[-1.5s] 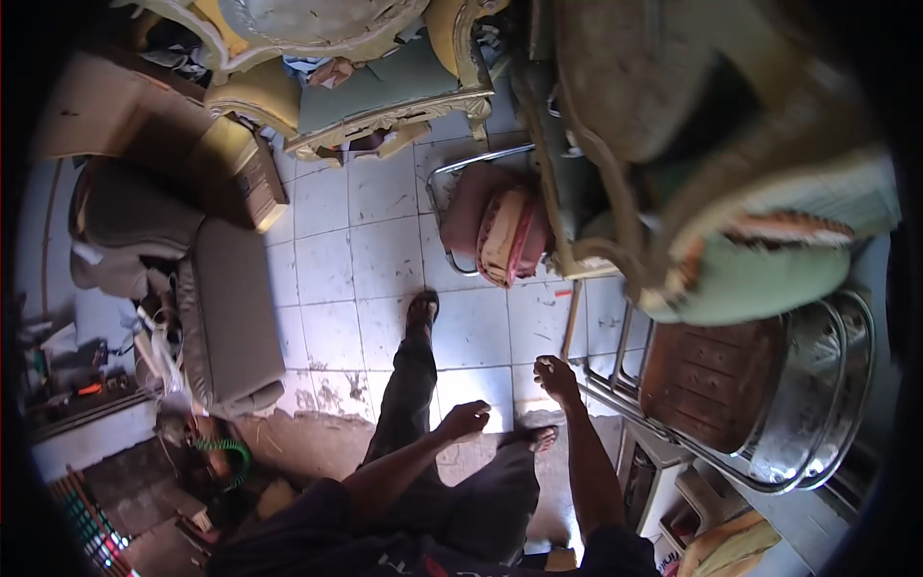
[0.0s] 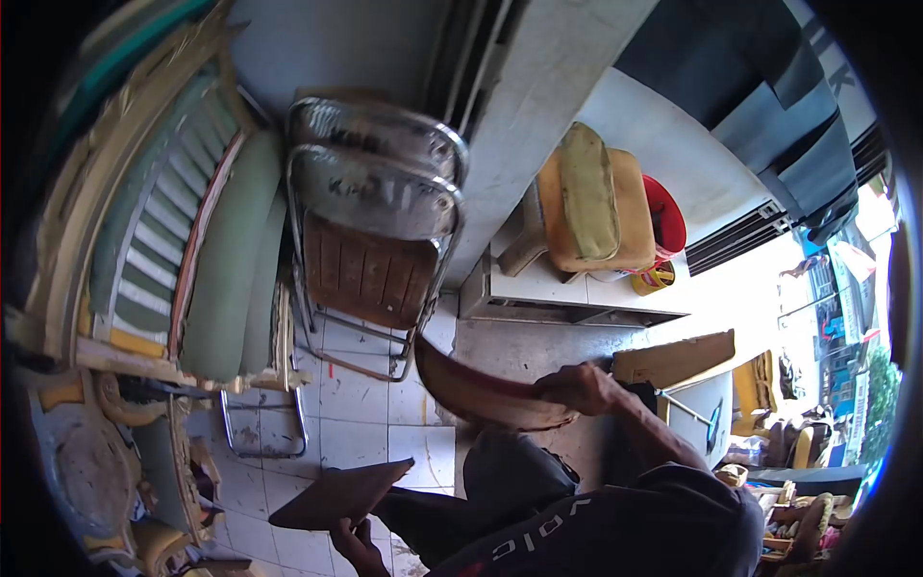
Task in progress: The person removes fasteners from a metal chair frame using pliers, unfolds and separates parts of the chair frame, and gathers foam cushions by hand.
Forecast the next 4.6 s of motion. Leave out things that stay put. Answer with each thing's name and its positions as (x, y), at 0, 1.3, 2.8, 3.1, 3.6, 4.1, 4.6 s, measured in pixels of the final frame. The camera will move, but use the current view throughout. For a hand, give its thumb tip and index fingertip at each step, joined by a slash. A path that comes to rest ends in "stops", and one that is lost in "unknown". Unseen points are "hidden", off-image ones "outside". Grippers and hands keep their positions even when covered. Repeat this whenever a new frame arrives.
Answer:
torn pink curved backrest cushion: (490, 394) (592, 186) (588, 180) (579, 185) (579, 185) hidden hidden
flat maroon seat cushion: (340, 495) (575, 340) hidden hidden hidden hidden hidden
left hand: (359, 521)/(343, 514) (591, 411)/(575, 403) (554, 308)/(553, 314) (510, 483)/(515, 484) (488, 550)/(481, 549) outside outside
right hand: (550, 396)/(539, 385) (615, 249)/(607, 243) (608, 232)/(594, 236) (600, 259)/(595, 272) (545, 409)/(542, 413) (503, 472)/(494, 468) (278, 505)/(285, 505)

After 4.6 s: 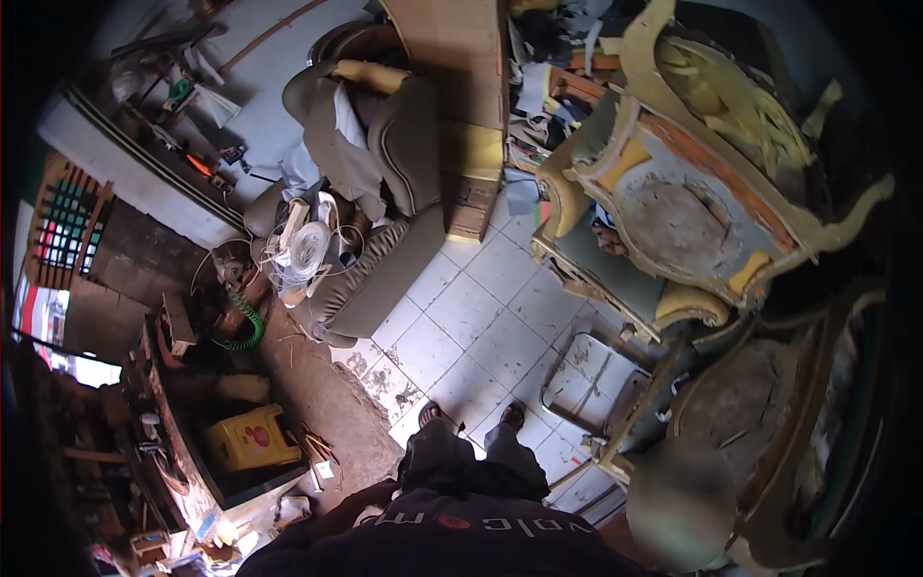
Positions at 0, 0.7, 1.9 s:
left hand: (399, 504)/(398, 499) (387, 334)/(389, 328) (395, 69)/(396, 68)
right hand: (558, 478)/(553, 477) (478, 277)/(480, 271) (437, 57)/(432, 59)

